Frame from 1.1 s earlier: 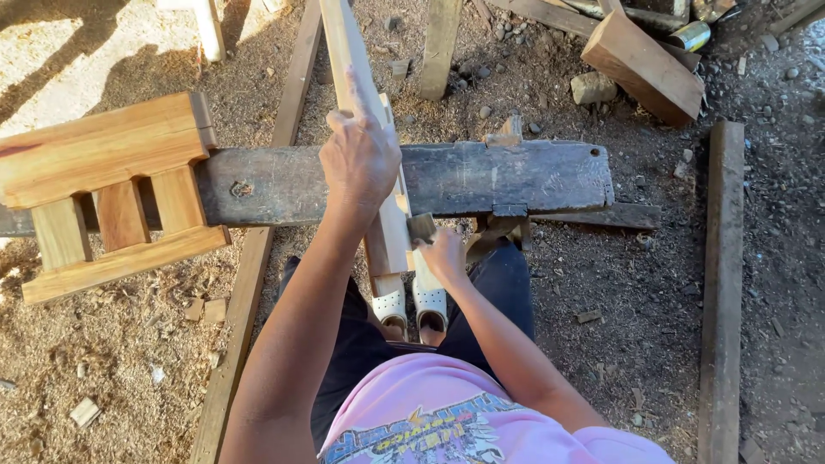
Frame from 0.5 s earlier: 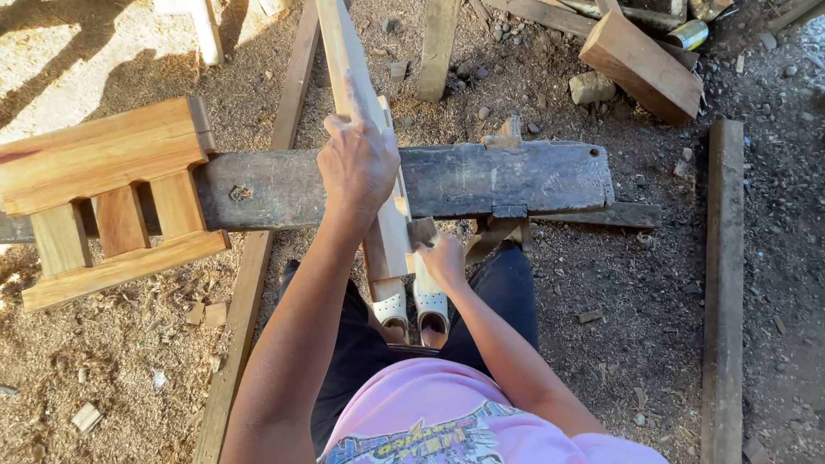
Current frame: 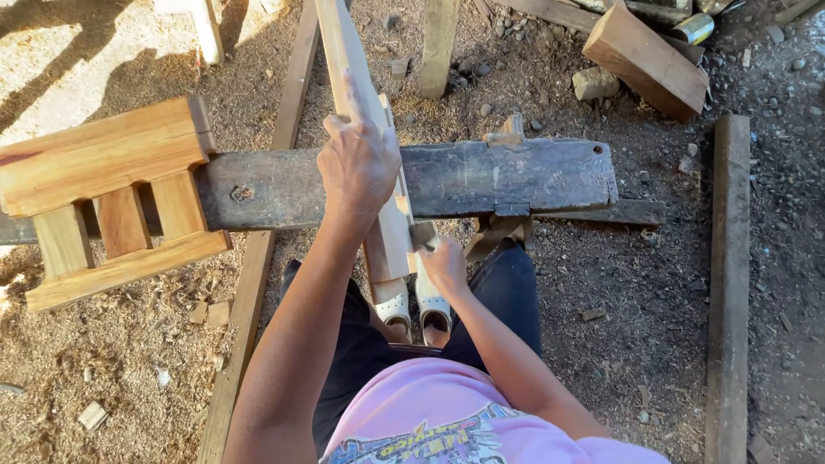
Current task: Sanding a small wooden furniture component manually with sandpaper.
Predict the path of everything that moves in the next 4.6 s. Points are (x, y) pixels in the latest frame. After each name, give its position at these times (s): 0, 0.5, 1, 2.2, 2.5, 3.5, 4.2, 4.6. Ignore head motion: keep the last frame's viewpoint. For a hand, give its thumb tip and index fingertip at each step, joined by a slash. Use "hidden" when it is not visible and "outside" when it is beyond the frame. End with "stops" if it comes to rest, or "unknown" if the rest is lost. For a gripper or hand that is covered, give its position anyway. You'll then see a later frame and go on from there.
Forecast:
pale wooden panel with slats and rail: (370, 139) (369, 141) (371, 139) (379, 140) (380, 141) (381, 143) (388, 155) (387, 154)
folded piece of sandpaper: (423, 236) (425, 239) (424, 237) (415, 175) (414, 185) (417, 186) (412, 180) (410, 172)
left hand: (389, 132)/(343, 99) (389, 135)/(333, 77) (389, 137)/(333, 74) (408, 145)/(351, 79) (405, 144)/(350, 78) stops
right hand: (417, 245)/(433, 238) (419, 247)/(436, 243) (420, 245)/(432, 243) (410, 184)/(421, 186) (410, 192)/(421, 191) (407, 199)/(424, 201) (413, 182)/(420, 188) (409, 177)/(418, 185)

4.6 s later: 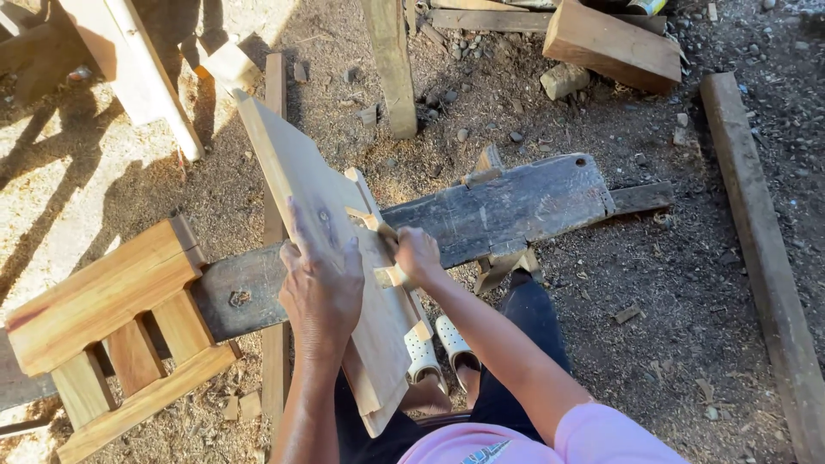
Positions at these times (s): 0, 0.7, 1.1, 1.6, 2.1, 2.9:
folded piece of sandpaper: (388, 236) (378, 203) (371, 195) (375, 201) (383, 210) (377, 197)
right hand: (388, 242)/(400, 246) (377, 209)/(391, 211) (375, 198)/(383, 197) (381, 209)/(389, 209) (383, 213)/(394, 213) (378, 201)/(389, 204)

